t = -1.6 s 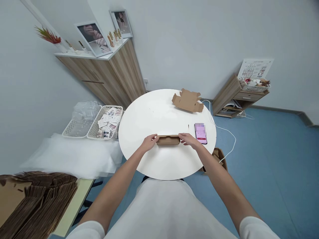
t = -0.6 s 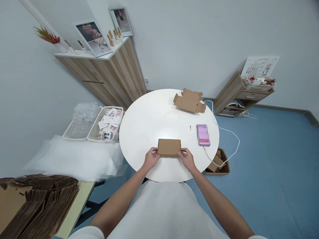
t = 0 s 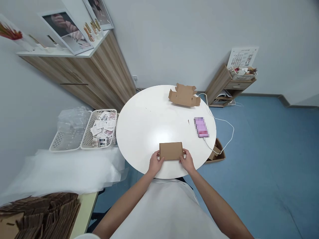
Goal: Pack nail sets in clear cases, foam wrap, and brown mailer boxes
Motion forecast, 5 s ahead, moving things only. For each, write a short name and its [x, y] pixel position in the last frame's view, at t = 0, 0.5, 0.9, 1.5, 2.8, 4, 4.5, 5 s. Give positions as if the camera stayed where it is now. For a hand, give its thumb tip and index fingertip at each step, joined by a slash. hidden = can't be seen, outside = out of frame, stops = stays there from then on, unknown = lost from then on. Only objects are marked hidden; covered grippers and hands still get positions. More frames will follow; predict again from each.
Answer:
folded brown mailer box: [171, 151] [169, 154] [169, 154] [231, 163] hidden hidden hidden hidden
left hand: [163, 158]/[160, 152] [160, 160]/[159, 150] [160, 159]/[159, 150] [220, 165]/[219, 152] [186, 162]/[185, 153] [105, 161]/[105, 157] [97, 132]/[94, 129] [99, 135]/[99, 133]
right hand: [182, 156]/[182, 150] [179, 160]/[181, 151] [179, 161]/[181, 151] [239, 173]/[243, 169] [199, 161]/[196, 155] [120, 152]/[118, 150] [103, 136]/[99, 128] [101, 138]/[98, 132]

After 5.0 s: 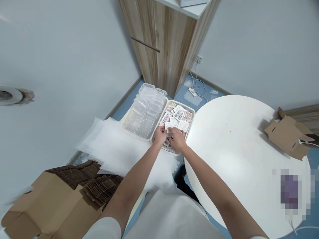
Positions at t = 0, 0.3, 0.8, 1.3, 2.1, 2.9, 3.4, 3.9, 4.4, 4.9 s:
purple press-on nail set card: [168, 135] [168, 132] [179, 146] [236, 192] [256, 212] [259, 213] [229, 185] [200, 163] [195, 158] [196, 159]
left hand: [167, 131]/[166, 127] [166, 134]/[167, 131] [179, 151]/[180, 148] [233, 191]/[228, 182] [258, 215]/[249, 202] [261, 224]/[256, 200] [228, 198]/[225, 178] [196, 169]/[197, 157] [193, 165]/[193, 155] [191, 168]/[192, 155]
right hand: [171, 138]/[169, 129] [169, 139]/[168, 131] [180, 153]/[179, 147] [254, 205]/[245, 198] [280, 232]/[270, 218] [280, 226]/[270, 215] [243, 196]/[239, 184] [207, 173]/[208, 160] [201, 167]/[200, 155] [201, 173]/[205, 160]

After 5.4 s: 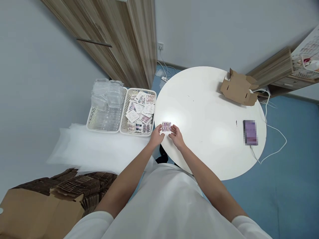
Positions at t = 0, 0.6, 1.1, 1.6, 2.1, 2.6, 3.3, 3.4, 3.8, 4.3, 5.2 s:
clear hinged plastic case: hidden hidden hidden hidden hidden hidden hidden hidden [98, 107] [100, 118] [185, 168]
left hand: [163, 135]/[161, 124] [163, 134]/[161, 124] [163, 137]/[160, 127] [167, 149]/[163, 142] [161, 169]/[156, 161] [132, 171]/[129, 161] [106, 122]/[100, 119] [104, 118]/[96, 115] [98, 111]/[94, 107] [93, 123]/[89, 120] [180, 176]/[174, 169]
right hand: [170, 135]/[173, 125] [169, 135]/[174, 125] [173, 139]/[177, 128] [185, 151]/[182, 145] [173, 165]/[170, 158] [141, 164]/[140, 157] [116, 121]/[112, 114] [111, 119]/[106, 110] [103, 114]/[98, 104] [106, 122]/[100, 112] [194, 176]/[194, 165]

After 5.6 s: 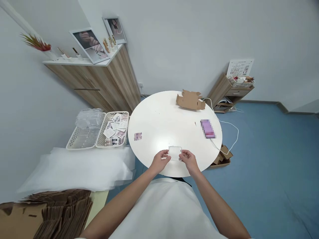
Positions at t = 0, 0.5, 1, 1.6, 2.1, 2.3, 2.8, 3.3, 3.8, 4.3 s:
clear hinged plastic case: [174, 153] [181, 149] [180, 149] [180, 149] [181, 149] [182, 149] [183, 151] [182, 148] [182, 145] [181, 143]
left hand: [171, 157]/[169, 152] [178, 148]/[182, 148] [179, 157]/[177, 142] [180, 157]/[179, 142] [181, 158]/[178, 143] [182, 158]/[179, 143] [183, 159]/[179, 144] [184, 156]/[178, 140] [183, 153]/[176, 138] [180, 154]/[177, 147]
right hand: [180, 155]/[181, 152] [186, 150]/[185, 148] [185, 153]/[185, 148] [184, 158]/[183, 149] [186, 159]/[184, 150] [186, 159]/[185, 149] [187, 160]/[186, 151] [186, 157]/[184, 146] [186, 153]/[184, 142] [187, 138]/[183, 136]

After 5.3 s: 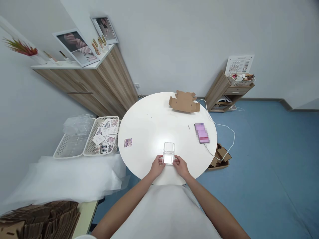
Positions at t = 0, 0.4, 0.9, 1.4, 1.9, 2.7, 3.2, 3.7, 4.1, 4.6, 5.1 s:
purple press-on nail set card: [128, 142] [128, 142] [128, 142] [128, 142] [128, 142] [129, 143] [129, 143] [132, 144] [152, 153] [168, 156] [169, 153]
clear hinged plastic case: [168, 155] [169, 153] [169, 149] stops
left hand: [165, 164]/[163, 157] [166, 165]/[164, 157] [166, 161]/[165, 152] [165, 164]/[162, 153] [140, 169]/[141, 163] [125, 148]/[128, 140] [125, 148]/[128, 140] [129, 150]/[130, 138] [148, 159]/[150, 146] [164, 163]/[166, 151] [164, 159]/[167, 149]
right hand: [175, 163]/[174, 156] [174, 163]/[173, 156] [174, 158]/[172, 152] [173, 160]/[174, 152] [174, 161]/[177, 155] [132, 148]/[134, 140] [132, 147]/[134, 139] [136, 148]/[138, 139] [156, 159]/[157, 146] [172, 162]/[172, 151] [173, 158]/[173, 149]

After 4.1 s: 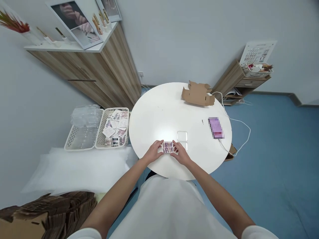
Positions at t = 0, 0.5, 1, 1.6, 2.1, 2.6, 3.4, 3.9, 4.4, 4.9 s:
purple press-on nail set card: [168, 147] [183, 151] [183, 147] [183, 147] [183, 147] [179, 151] [173, 157] [174, 156] [174, 153] [182, 150]
clear hinged plastic case: [182, 141] [182, 141] [182, 141] [182, 141] [183, 142] [179, 146] [174, 150] [174, 155] [174, 152] [182, 150]
left hand: [163, 153]/[165, 141] [179, 157]/[180, 146] [178, 153]/[180, 143] [179, 153]/[179, 142] [178, 153]/[178, 146] [174, 151]/[173, 148] [168, 157]/[167, 151] [166, 152]/[169, 152] [170, 155]/[168, 149] [178, 154]/[178, 157]
right hand: [172, 153]/[172, 140] [187, 157]/[187, 146] [187, 153]/[186, 143] [187, 153]/[186, 143] [189, 152]/[188, 143] [186, 154]/[185, 146] [180, 148]/[179, 144] [181, 152]/[179, 149] [182, 153]/[180, 150] [188, 155]/[187, 151]

